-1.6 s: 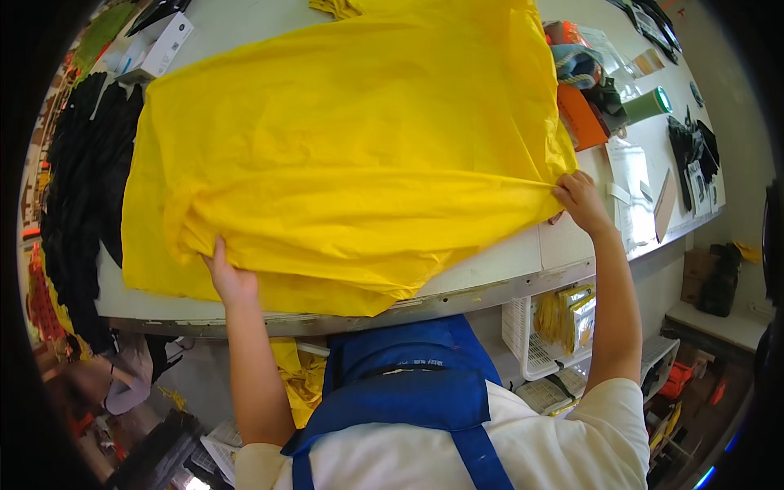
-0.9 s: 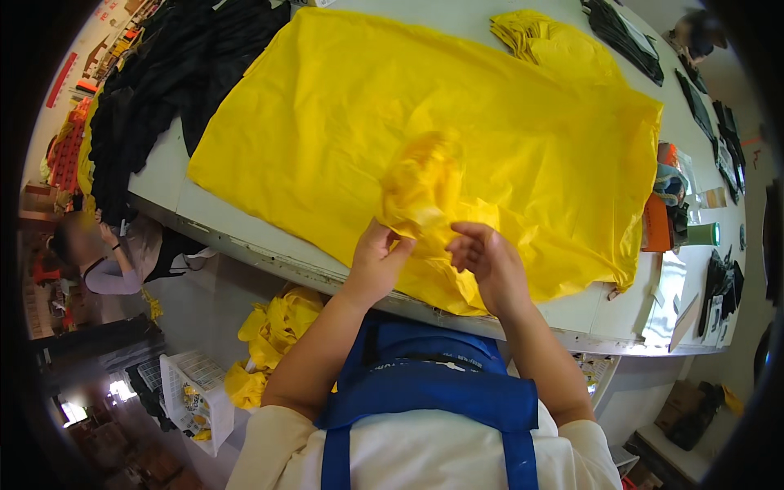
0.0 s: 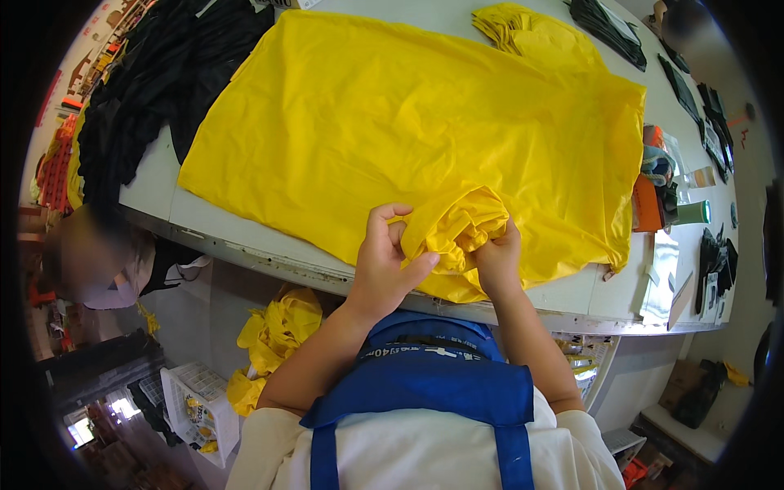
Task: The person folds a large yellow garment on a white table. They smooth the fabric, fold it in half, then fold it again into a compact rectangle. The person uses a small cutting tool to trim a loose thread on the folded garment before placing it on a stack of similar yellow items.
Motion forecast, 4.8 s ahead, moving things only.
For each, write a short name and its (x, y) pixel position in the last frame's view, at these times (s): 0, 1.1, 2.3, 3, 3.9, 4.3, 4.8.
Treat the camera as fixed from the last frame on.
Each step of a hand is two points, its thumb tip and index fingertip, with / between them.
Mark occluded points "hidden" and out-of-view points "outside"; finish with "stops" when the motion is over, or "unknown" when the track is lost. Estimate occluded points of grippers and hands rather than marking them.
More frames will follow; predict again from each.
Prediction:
large yellow garment: (416, 153) (393, 163) (379, 182) (377, 171) (373, 181) (369, 156) (435, 159)
left hand: (435, 252)/(411, 213) (347, 171)/(338, 160) (296, 199)/(288, 182) (252, 243)/(241, 229) (203, 253)/(203, 252) (151, 187)/(151, 187) (400, 195)/(405, 162)

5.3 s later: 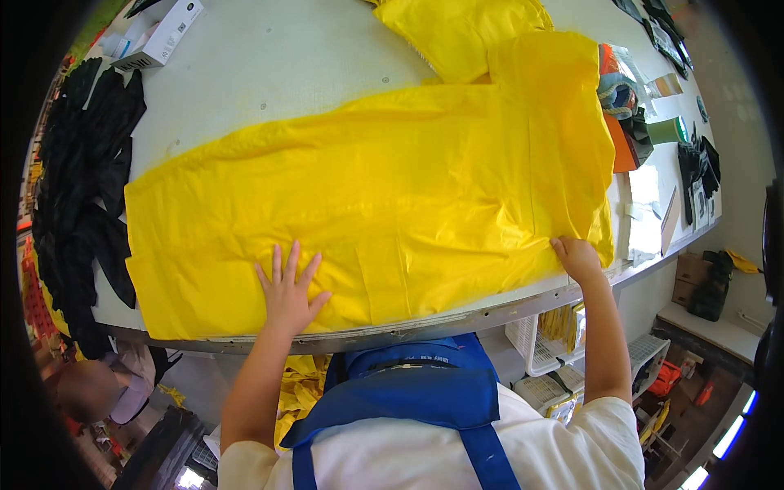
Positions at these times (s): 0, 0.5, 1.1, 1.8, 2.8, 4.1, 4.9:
large yellow garment: (386, 214) (408, 192) (398, 200) (420, 198) (287, 230) (364, 244) (389, 239)
left hand: (324, 293)/(316, 259) (476, 217)/(491, 172) (400, 138)/(391, 114) (456, 80)/(447, 79) (315, 299)/(291, 273) (395, 309)/(370, 237) (435, 296)/(425, 291)
right hand: (554, 243)/(560, 243) (563, 15)/(554, 25) (537, 202)/(536, 155) (561, 204)/(558, 201) (325, 258)/(323, 208) (461, 254)/(470, 250) (454, 287)/(461, 273)

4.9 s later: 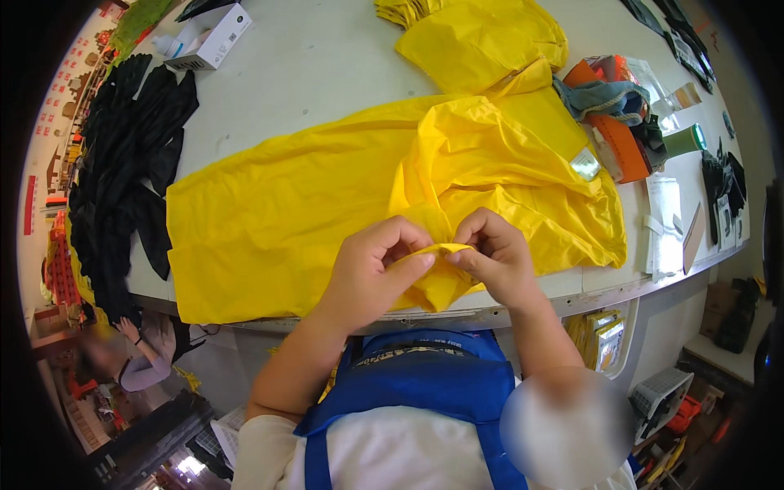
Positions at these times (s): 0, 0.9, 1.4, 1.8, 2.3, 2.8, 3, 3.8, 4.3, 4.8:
large yellow garment: (392, 208) (478, 210) (477, 220) (432, 213) (395, 220) (378, 221) (374, 225) (357, 228) (353, 232) (351, 235)
small metal thread snips: hidden hidden hidden hidden (504, 241) (443, 256) (433, 260) (444, 285) (439, 317) (443, 284)
left hand: (428, 260)/(419, 254) (388, 297)/(396, 298) (419, 297)/(430, 296) (421, 314)/(431, 313) (414, 330)/(419, 332) (421, 341)/(422, 320) (419, 300)/(406, 262) (395, 305)/(396, 287) (416, 305)/(406, 287) (410, 309)/(404, 294)
right hand: (448, 257)/(456, 245) (621, 235)/(630, 232) (605, 226)/(604, 231) (611, 238)/(615, 234) (482, 258)/(485, 235) (426, 271)/(429, 272) (422, 274)/(424, 277) (438, 296)/(426, 280) (434, 303)/(418, 298) (428, 289)/(418, 282)

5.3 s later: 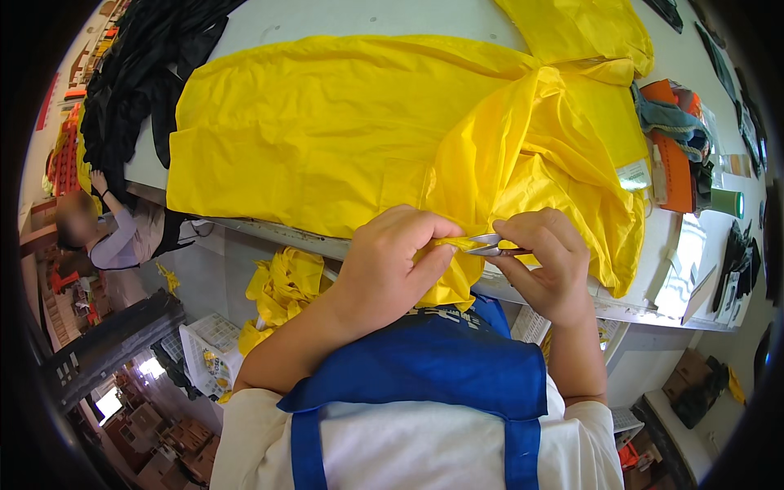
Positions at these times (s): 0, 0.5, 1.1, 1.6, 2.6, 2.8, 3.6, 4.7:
large yellow garment: (404, 145) (408, 145) (415, 146) (420, 147) (408, 135) (400, 141) (360, 117) (335, 85)
small metal thread snips: (492, 246) (486, 253) (493, 265) (566, 184) (639, 171) stops
left hand: (442, 249)/(447, 236) (454, 264)/(456, 245) (453, 264)/(461, 252) (369, 202)/(375, 189) (284, 100)/(292, 99) (288, 100)/(298, 94) (287, 56)/(289, 46) (270, 128)/(286, 68)
right hand: (496, 258)/(500, 229) (491, 264)/(495, 241) (495, 278)/(503, 248) (557, 188)/(562, 179) (612, 193)/(607, 188) (583, 107)/(583, 94) (553, 78)/(559, 85) (492, 77)/(500, 59)

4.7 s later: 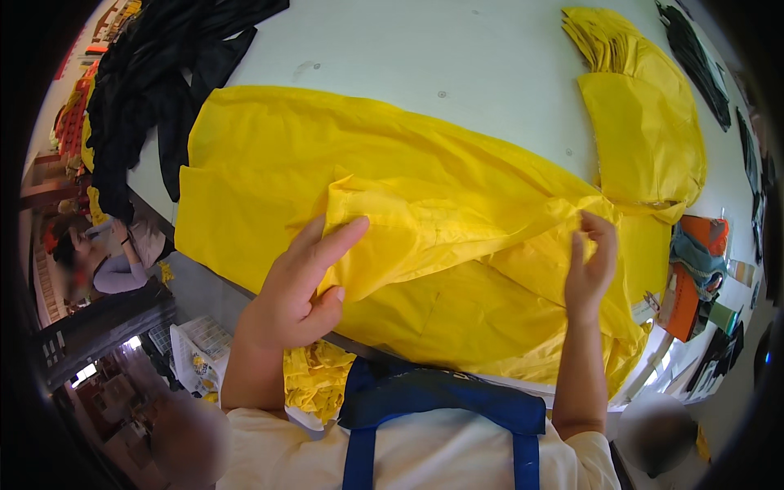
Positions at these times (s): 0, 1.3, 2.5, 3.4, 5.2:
large yellow garment: (410, 233) (438, 276) (441, 270) (420, 231) (341, 283)
small metal thread snips: (653, 301) (558, 298) (537, 259) (645, 254) (645, 254)
left hand: (332, 292)/(360, 226) (403, 307)/(375, 281) (379, 276)/(359, 229) (349, 100)/(355, 86) (192, 221)/(192, 221)
right hand: (568, 235)/(583, 217) (553, 303)/(553, 282) (528, 275)/(545, 252) (588, 207)/(587, 182) (589, 371)/(586, 371)

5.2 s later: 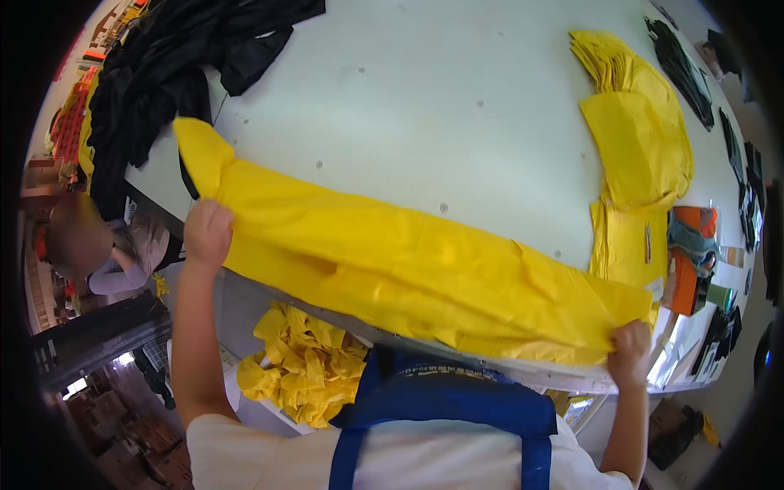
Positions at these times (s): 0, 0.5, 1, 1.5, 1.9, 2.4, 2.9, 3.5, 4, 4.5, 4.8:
large yellow garment: (410, 269) (431, 283) (428, 283) (442, 292) (469, 290) (438, 281) (403, 277) (482, 300) (438, 278) (354, 260) (342, 253)
left hand: (225, 216)/(227, 216) (387, 335)/(374, 311) (349, 306)/(348, 298) (344, 290)/(335, 268) (419, 332)/(419, 307) (423, 320)/(423, 295) (320, 288)/(304, 280) (411, 296)/(412, 266) (426, 299)/(423, 267) (230, 198)/(206, 189) (219, 164)/(216, 168)
right hand: (617, 339)/(616, 337) (595, 340)/(595, 331) (594, 336)/(594, 326) (586, 344)/(582, 329) (557, 351)/(559, 331) (551, 360)/(535, 350) (545, 350)/(533, 340) (628, 322)/(628, 307) (525, 322)/(546, 281) (480, 309)/(491, 281) (484, 311)/(496, 283)

